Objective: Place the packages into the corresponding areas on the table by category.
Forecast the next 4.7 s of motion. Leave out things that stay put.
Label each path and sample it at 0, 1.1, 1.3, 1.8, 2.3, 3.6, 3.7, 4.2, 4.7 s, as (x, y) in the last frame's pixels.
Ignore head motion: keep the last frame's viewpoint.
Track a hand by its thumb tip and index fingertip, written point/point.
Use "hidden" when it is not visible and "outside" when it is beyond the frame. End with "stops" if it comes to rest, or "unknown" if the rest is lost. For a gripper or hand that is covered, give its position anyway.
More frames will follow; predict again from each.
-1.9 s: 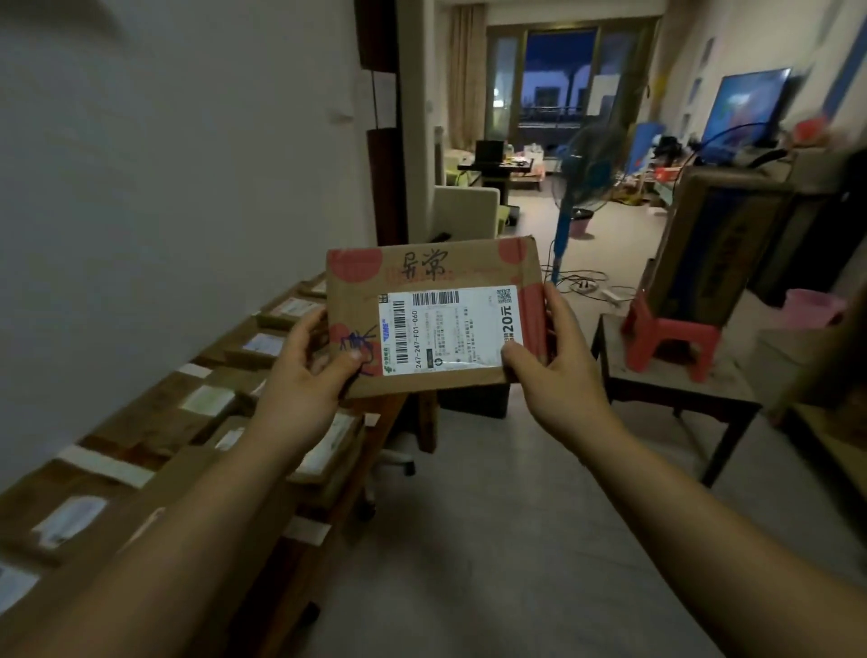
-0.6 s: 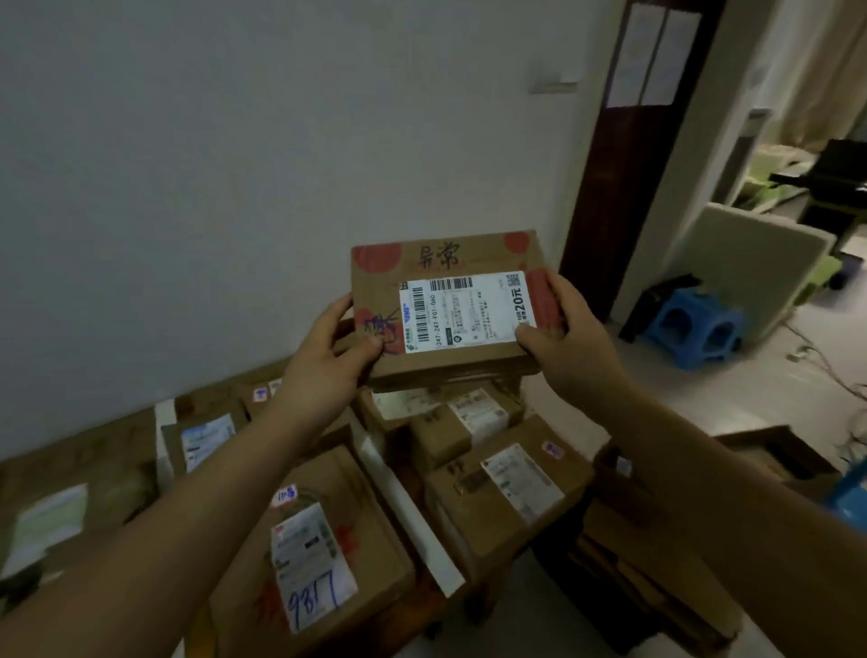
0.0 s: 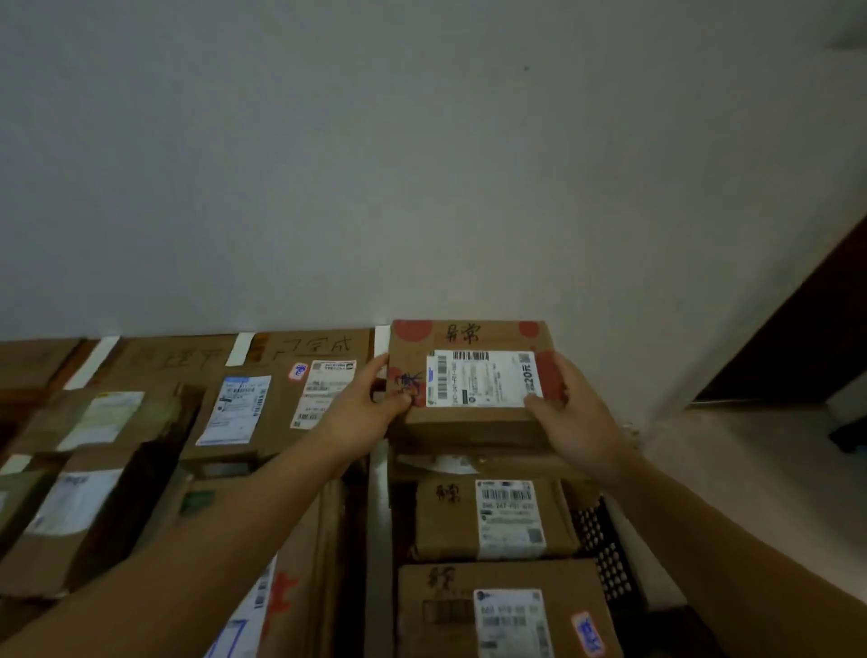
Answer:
cardboard box with red circles: (471, 380) (472, 402) (464, 399) (384, 407) stops
left hand: (409, 389)/(402, 346) (425, 432)/(411, 385) (373, 421)/(348, 372) outside unknown
right hand: (526, 393)/(537, 352) (519, 421)/(523, 371) (487, 392)/(497, 336) outside outside outside outside outside outside

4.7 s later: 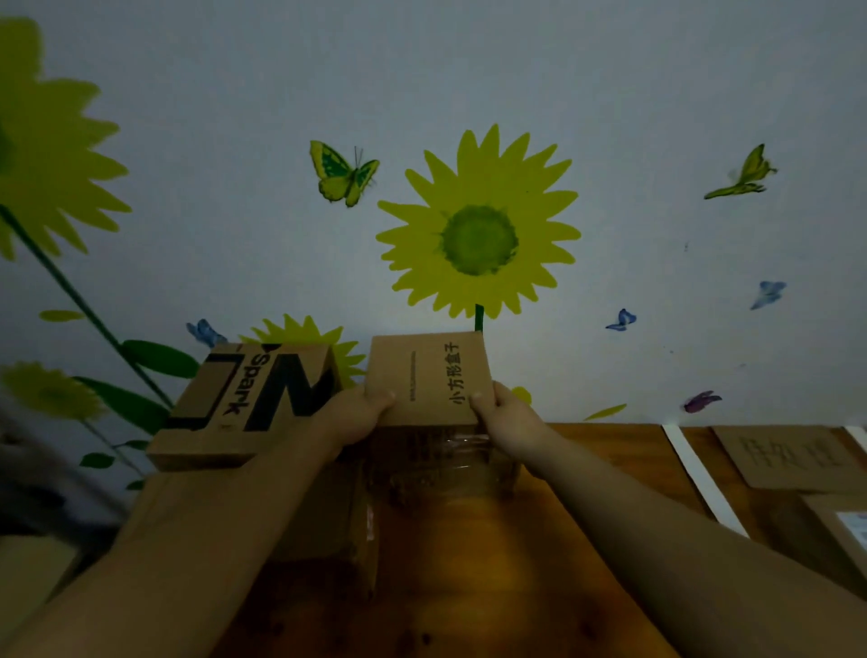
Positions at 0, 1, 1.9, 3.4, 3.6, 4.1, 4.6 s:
small printed box with red-bordered sticker: (429, 387) (551, 408) hidden hidden hidden hidden outside
left hand: (396, 389)/(376, 393) (463, 472)/(461, 401) unknown
right hand: (469, 387)/(474, 387) (637, 438)/(646, 425) unknown

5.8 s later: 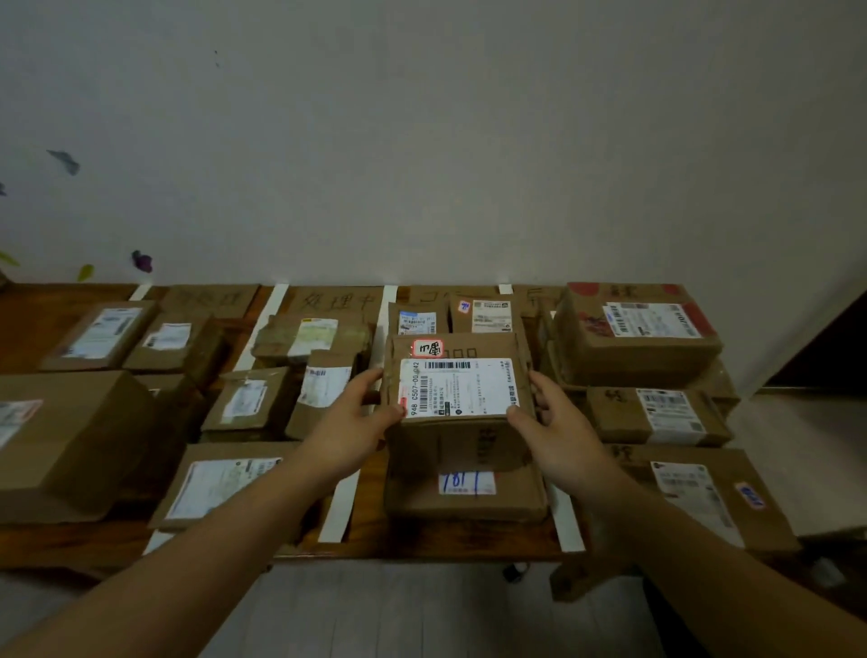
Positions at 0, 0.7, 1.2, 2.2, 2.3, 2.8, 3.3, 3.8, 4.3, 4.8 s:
small printed box with red-bordered sticker: (457, 399) (465, 422) (480, 425) stops
left hand: (402, 400)/(385, 361) (412, 410)/(413, 377) (86, 437)/(95, 384) outside outside outside outside outside outside outside
right hand: (504, 402)/(521, 360) (514, 415)/(510, 381) (210, 391)/(252, 346) outside outside outside outside outside outside outside

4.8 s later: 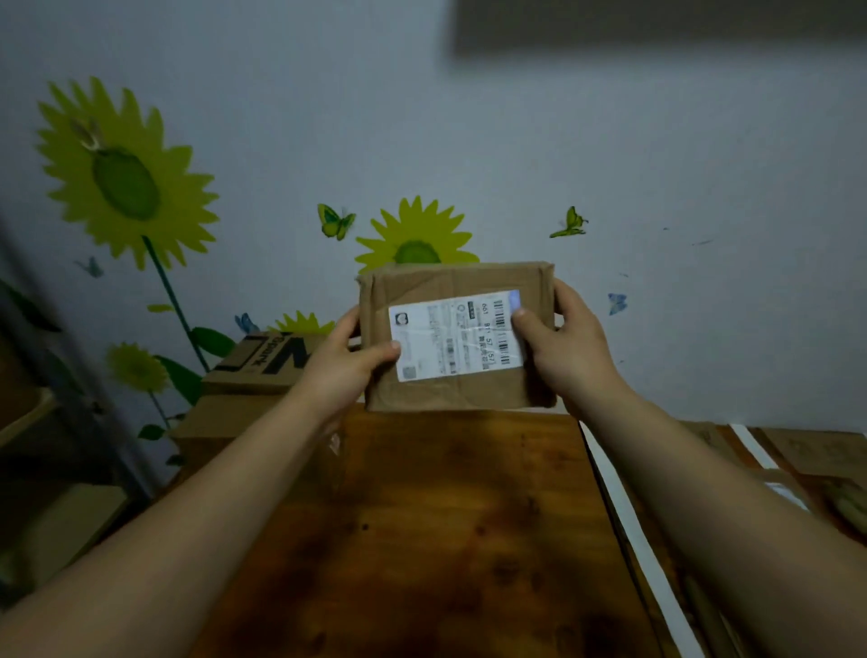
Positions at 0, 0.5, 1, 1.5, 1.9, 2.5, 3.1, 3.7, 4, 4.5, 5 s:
flat worn box with purple-cornered label: (458, 336) (426, 330) (733, 407) outside outside outside outside outside outside outside outside
left hand: (399, 339)/(391, 306) (355, 334)/(340, 308) (623, 438)/(590, 366) outside outside outside outside outside outside outside outside
right hand: (514, 301)/(521, 276) (507, 342)/(497, 297) outside outside outside outside outside outside outside outside outside

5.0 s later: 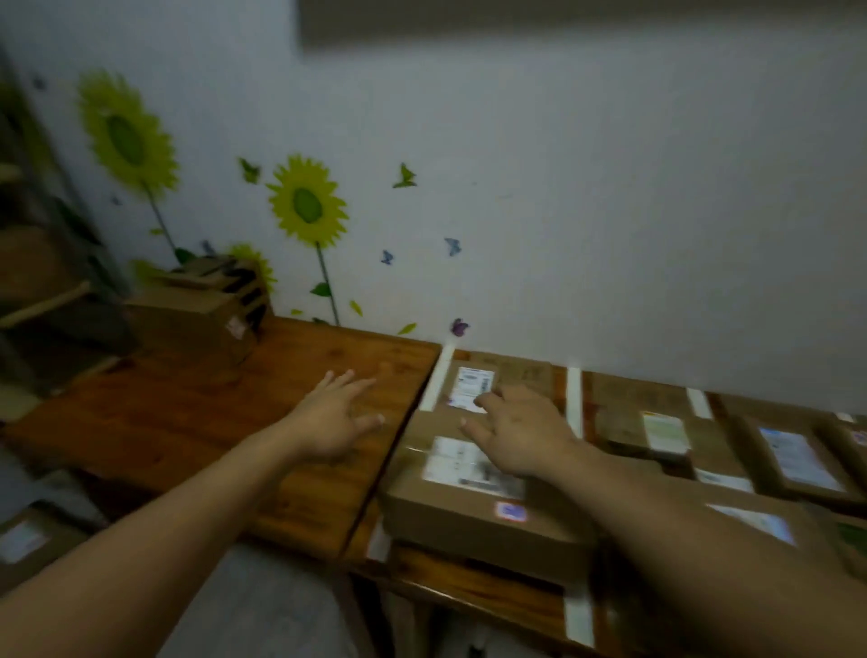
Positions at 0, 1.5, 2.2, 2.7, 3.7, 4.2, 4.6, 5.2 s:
large taped box with yellow-marked label: (187, 327) (203, 322) (263, 331) (280, 277) (497, 348) (570, 330) (512, 356) (492, 400)
left hand: (385, 413)/(374, 370) (169, 284)/(159, 282) (199, 306)/(202, 301) (192, 294)/(190, 263) (374, 344)/(389, 289) (453, 329)/(463, 279) (433, 345)/(439, 313) (431, 398)/(431, 365)
right hand: (457, 414)/(473, 400) (195, 303)/(211, 309) (269, 313)/(277, 324) (279, 304)/(304, 275) (482, 433)/(570, 394) (595, 402)/(686, 359) (538, 380)/(590, 346) (537, 411)/(552, 385)

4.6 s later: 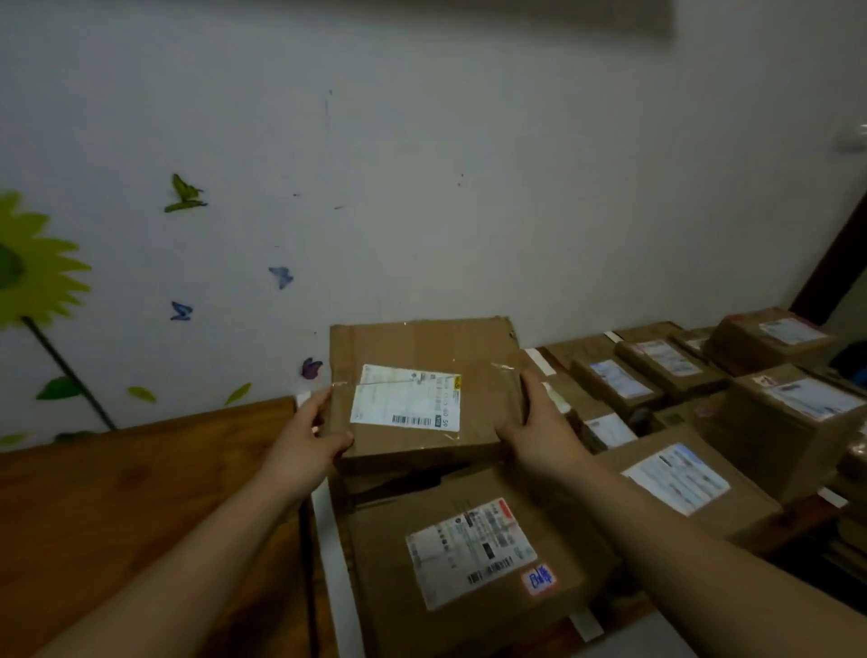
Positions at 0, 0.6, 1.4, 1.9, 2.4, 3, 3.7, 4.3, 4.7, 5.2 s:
large taped box with yellow-marked label: (425, 393) (405, 443) (407, 447) (411, 455) stops
Spark box with black lettering: outside outside outside outside outside outside (33, 478) (66, 531) (55, 529) outside
left hand: (352, 428)/(335, 380) (361, 490)/(334, 445) (351, 467)/(325, 427) outside outside outside outside outside outside outside
right hand: (495, 420)/(523, 362) (478, 443)/(472, 406) (432, 434)/(438, 408) (57, 517)/(115, 476) outside outside outside outside/(2, 537) outside outside

